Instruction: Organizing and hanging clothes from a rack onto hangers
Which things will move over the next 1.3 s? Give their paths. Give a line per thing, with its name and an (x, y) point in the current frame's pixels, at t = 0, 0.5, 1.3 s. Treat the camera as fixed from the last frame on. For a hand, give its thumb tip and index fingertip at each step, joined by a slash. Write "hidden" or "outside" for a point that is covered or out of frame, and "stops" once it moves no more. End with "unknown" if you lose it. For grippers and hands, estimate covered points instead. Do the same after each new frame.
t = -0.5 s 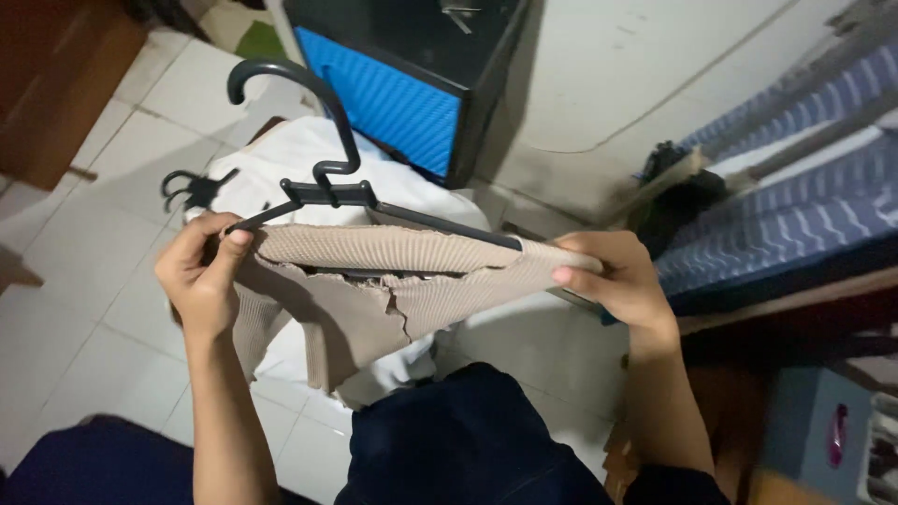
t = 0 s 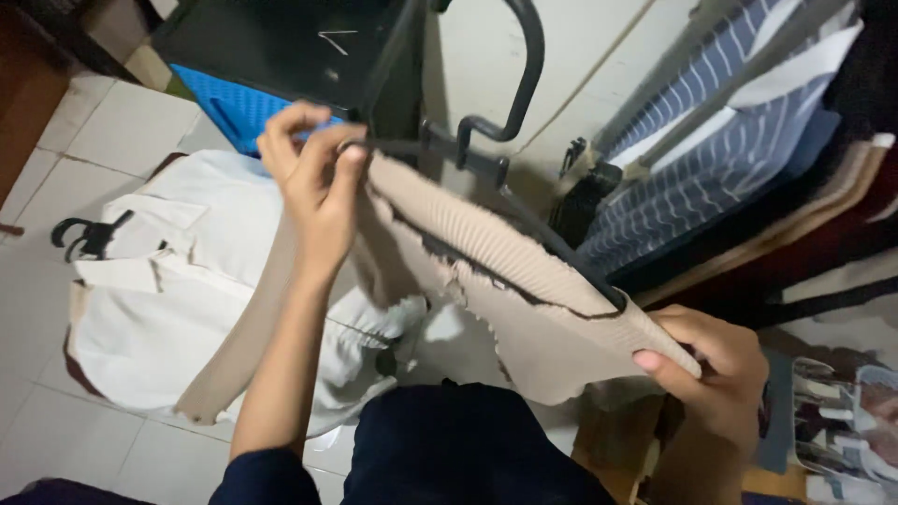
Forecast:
beige ribbed top on black hanger: (477, 274) (573, 176) (466, 28)
left hand: (354, 147)/(362, 133) (503, 20)/(508, 11) outside
right hand: (636, 355)/(634, 333) (652, 258)/(659, 251) (478, 19)/(487, 6)

